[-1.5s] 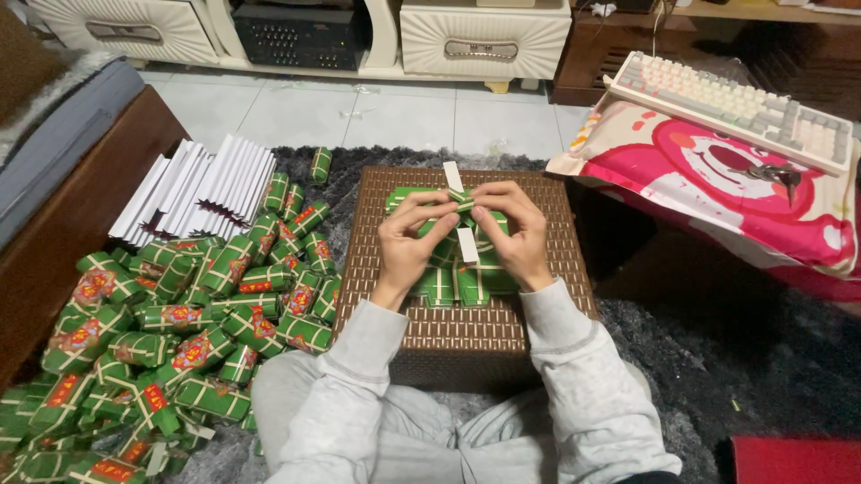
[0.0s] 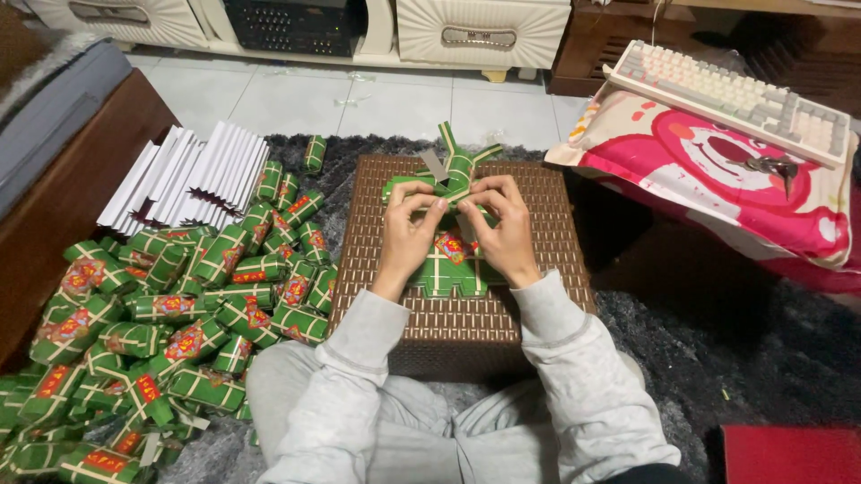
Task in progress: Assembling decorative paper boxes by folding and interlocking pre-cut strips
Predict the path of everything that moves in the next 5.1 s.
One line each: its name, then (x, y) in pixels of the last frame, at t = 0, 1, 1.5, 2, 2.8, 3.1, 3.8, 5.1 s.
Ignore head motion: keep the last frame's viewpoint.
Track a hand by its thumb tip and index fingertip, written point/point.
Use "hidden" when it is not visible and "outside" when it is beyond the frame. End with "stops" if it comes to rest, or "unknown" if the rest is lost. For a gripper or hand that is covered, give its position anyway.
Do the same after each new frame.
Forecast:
green paper box with tabs: (456, 181) (467, 191) (455, 191) (450, 201) (449, 193) stops
left hand: (443, 203)/(445, 208) (470, 225)/(448, 173) (453, 216)/(429, 178) (463, 220)/(427, 183) (451, 206)/(423, 185) (444, 205)/(418, 191) (449, 211)/(430, 196) (448, 231)/(438, 210)
right hand: (463, 202)/(465, 201) (491, 188)/(491, 184) (473, 211)/(481, 179) (463, 209)/(476, 184) (478, 189)/(498, 165) (477, 200)/(517, 163) (468, 204)/(465, 185) (456, 226)/(459, 176)

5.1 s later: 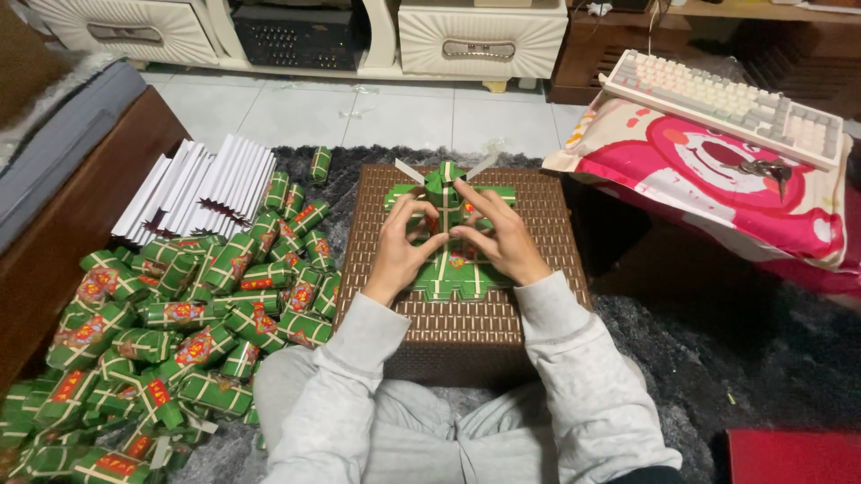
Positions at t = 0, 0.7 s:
right hand: (454, 231)/(456, 183) (457, 225)/(475, 183)

